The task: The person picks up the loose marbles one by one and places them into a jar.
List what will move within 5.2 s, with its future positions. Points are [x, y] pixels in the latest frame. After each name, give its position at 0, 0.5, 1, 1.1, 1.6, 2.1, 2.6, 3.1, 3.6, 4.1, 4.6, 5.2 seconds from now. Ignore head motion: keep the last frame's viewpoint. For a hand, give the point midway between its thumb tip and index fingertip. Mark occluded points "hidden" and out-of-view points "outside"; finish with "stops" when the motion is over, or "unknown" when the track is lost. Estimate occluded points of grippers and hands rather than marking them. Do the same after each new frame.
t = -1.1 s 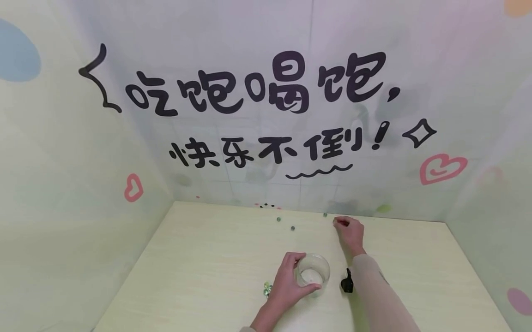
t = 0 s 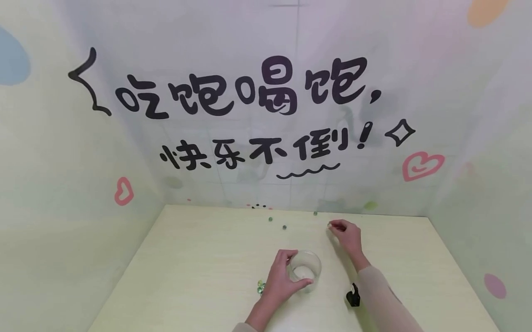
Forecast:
clear green glass marble: [330, 225] [329, 230] [325, 237] [324, 240] [318, 250] [314, 255] [315, 258] hidden hidden hidden hidden hidden
right hand: [323, 225] [322, 229] [317, 238] [316, 240] [310, 249] [307, 255] [307, 258] [307, 258] [309, 256] [311, 256] [311, 254] [308, 246]

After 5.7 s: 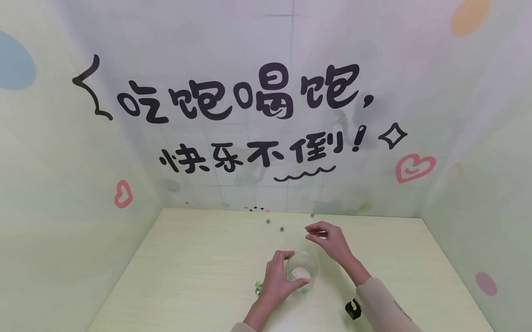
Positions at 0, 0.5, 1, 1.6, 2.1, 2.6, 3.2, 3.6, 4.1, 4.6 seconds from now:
right hand: [298, 232] [290, 229] [298, 221] [305, 215] stops

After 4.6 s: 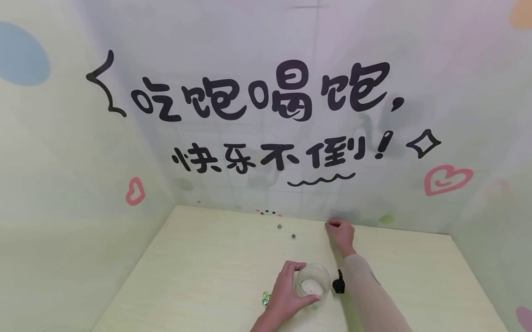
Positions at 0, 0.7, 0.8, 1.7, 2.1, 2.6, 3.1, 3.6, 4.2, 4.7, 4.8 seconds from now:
dark green glass marble: [327, 224] [328, 219] [328, 220] [327, 226] [325, 233] [326, 247] [322, 263] [320, 271] hidden hidden hidden
right hand: [321, 224] [320, 218] [320, 218] [320, 224] [317, 232] [317, 248] [314, 261] [311, 268] stops

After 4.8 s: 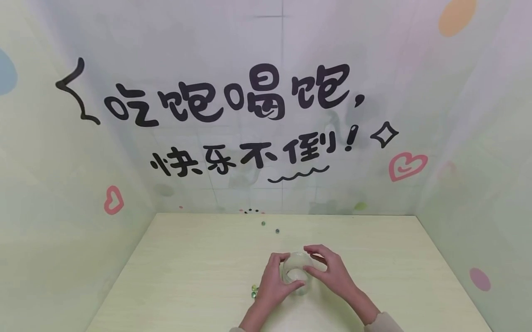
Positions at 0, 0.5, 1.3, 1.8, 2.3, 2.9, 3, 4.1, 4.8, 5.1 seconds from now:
left hand: [289, 268] [289, 267] [285, 259] [262, 241] [254, 235] [255, 231] [255, 230] [259, 220] stops
right hand: [296, 257] [294, 266] stops

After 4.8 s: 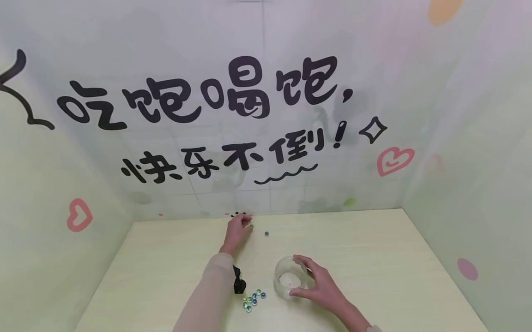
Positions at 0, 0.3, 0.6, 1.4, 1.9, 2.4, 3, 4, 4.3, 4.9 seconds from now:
green glass marble: [251, 225] [251, 224] [252, 225] [246, 227] [252, 234] [262, 253] [275, 273] hidden hidden [283, 282]
left hand: [244, 222] [244, 224] [245, 228] [240, 228] [246, 234] [256, 251] [270, 268] [278, 269] [271, 262] [262, 248]

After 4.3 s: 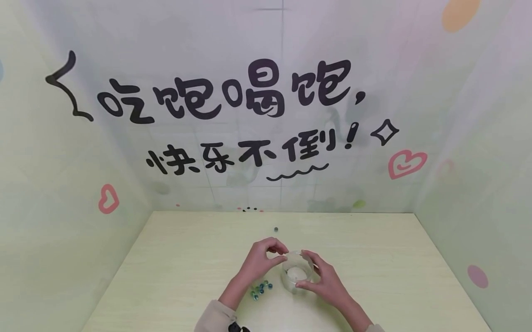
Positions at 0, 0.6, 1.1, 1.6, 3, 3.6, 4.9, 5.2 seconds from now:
blue-green glass marble: [276, 229] [276, 229] hidden hidden [276, 229] [276, 229] [277, 233] [281, 239]
left hand: [280, 254] [272, 241] [270, 233] [270, 229] [269, 227] [270, 229] [270, 231] [274, 237]

